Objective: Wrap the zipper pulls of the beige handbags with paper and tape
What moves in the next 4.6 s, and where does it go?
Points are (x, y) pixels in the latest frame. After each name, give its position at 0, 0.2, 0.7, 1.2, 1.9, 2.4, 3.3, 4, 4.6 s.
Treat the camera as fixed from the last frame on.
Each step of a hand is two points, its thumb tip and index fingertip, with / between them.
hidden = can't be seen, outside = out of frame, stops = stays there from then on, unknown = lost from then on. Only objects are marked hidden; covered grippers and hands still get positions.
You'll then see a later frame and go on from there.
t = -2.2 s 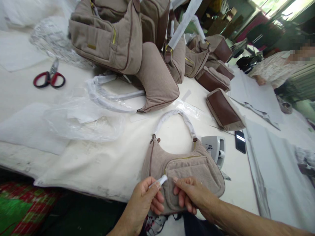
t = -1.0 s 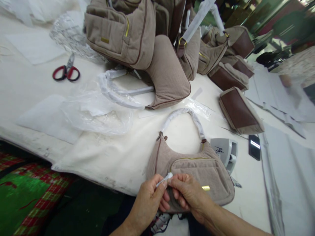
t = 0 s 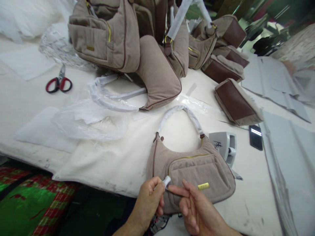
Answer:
beige handbag with gold zippers: (191, 174) (191, 174) (192, 174) (192, 173) (194, 170) (192, 168) (196, 176) (222, 193) (203, 183)
small white paper wrap: (166, 181) (165, 178) (165, 178) (160, 186) (159, 186) (157, 188) (162, 182) (158, 183) (150, 164)
left hand: (163, 181)/(162, 192) (162, 180)/(162, 189) (163, 178)/(163, 188) (160, 183)/(162, 191) (164, 186)/(163, 198) (160, 179)/(161, 187) (163, 176)/(164, 186) (162, 182)/(165, 184) (155, 165)/(158, 165)
right hand: (182, 182)/(171, 191) (191, 187)/(186, 198) (168, 191)/(170, 197) (164, 184)/(164, 193) (168, 180)/(161, 179) (167, 188)/(162, 187) (180, 151)/(175, 148) (202, 163)/(210, 172) (204, 164)/(202, 161)

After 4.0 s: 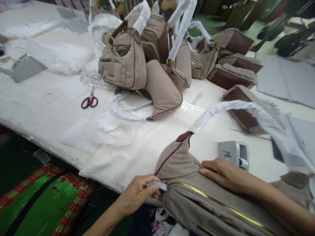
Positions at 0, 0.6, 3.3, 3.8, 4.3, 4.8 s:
beige handbag with gold zippers: (217, 200) (199, 188) hidden hidden (168, 153) (184, 172)
small white paper wrap: (158, 186) (154, 167) hidden (152, 140) stops
small white paper wrap: hidden hidden hidden hidden (111, 130) (200, 162)
left hand: (160, 182)/(163, 186) (156, 168)/(159, 169) (103, 127)/(105, 123) (97, 125)/(100, 129) (103, 128)/(117, 131) (166, 160)/(168, 154)
right hand: (198, 169)/(209, 179) (198, 169)/(197, 166) unknown

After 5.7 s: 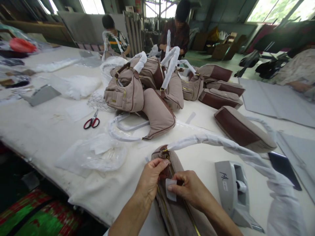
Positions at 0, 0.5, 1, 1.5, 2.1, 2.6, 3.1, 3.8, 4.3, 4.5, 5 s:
beige handbag with gold zippers: (177, 206) (174, 206) (174, 208) (173, 203) (170, 192) (145, 201) (150, 198) (152, 194) (154, 192) (152, 191) (153, 194)
small white paper wrap: (171, 189) (169, 186) (168, 188) (166, 172) (155, 153) (153, 162) (155, 167) (157, 167) (154, 165) (153, 166) (153, 169)
left hand: (168, 160)/(167, 164) (166, 161)/(165, 166) (165, 161)/(164, 166) (158, 158)/(162, 163) (154, 151)/(153, 154) (154, 161)/(154, 161) (155, 169)/(156, 171) (160, 166)/(159, 174) (158, 166)/(158, 166) (157, 166)/(156, 170) (157, 171)/(158, 168)
right hand: (171, 186)/(173, 191) (167, 181)/(172, 187) (166, 182)/(172, 188) (164, 165)/(168, 173) (154, 140)/(155, 140) (163, 158)/(161, 154) (167, 177)/(164, 164) (163, 170)/(158, 167) (162, 164)/(161, 170) (163, 170)/(157, 159) (162, 170)/(157, 171)

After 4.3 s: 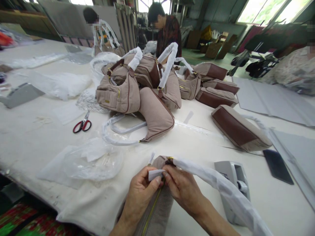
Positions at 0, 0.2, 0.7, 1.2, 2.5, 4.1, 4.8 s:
beige handbag with gold zippers: (157, 206) (155, 206) (156, 208) (155, 208) (156, 213) hidden hidden
small white paper wrap: (156, 174) (155, 176) (155, 179) (154, 177) (160, 182) hidden hidden
piece of clear tape: hidden hidden hidden hidden hidden (273, 234) (260, 234)
left hand: (160, 175)/(160, 175) (159, 175)/(159, 180) (160, 181)/(160, 177) (158, 177)/(158, 174) (164, 183)/(161, 186) unknown
right hand: (165, 173)/(164, 180) (167, 182)/(160, 170) (165, 180)/(159, 182) (162, 179)/(159, 181) (170, 189)/(164, 185) outside (262, 235)/outside

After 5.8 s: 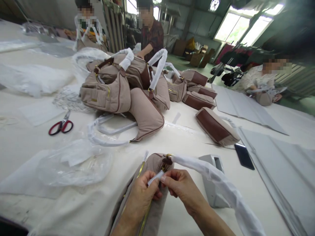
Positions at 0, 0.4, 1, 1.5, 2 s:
beige handbag with gold zippers: (148, 200) (147, 197) (149, 195) (145, 192) (140, 195)
small white paper wrap: (156, 178) (155, 179) (158, 184) (157, 183) (160, 180)
left hand: (161, 176)/(160, 183) (163, 180)/(160, 187) (159, 183)/(158, 189) (160, 182)/(161, 190) (162, 182)/(161, 194)
right hand: (161, 177)/(163, 185) (160, 176)/(161, 186) (162, 182)/(161, 185) (159, 179)/(159, 186) (160, 180)/(156, 182)

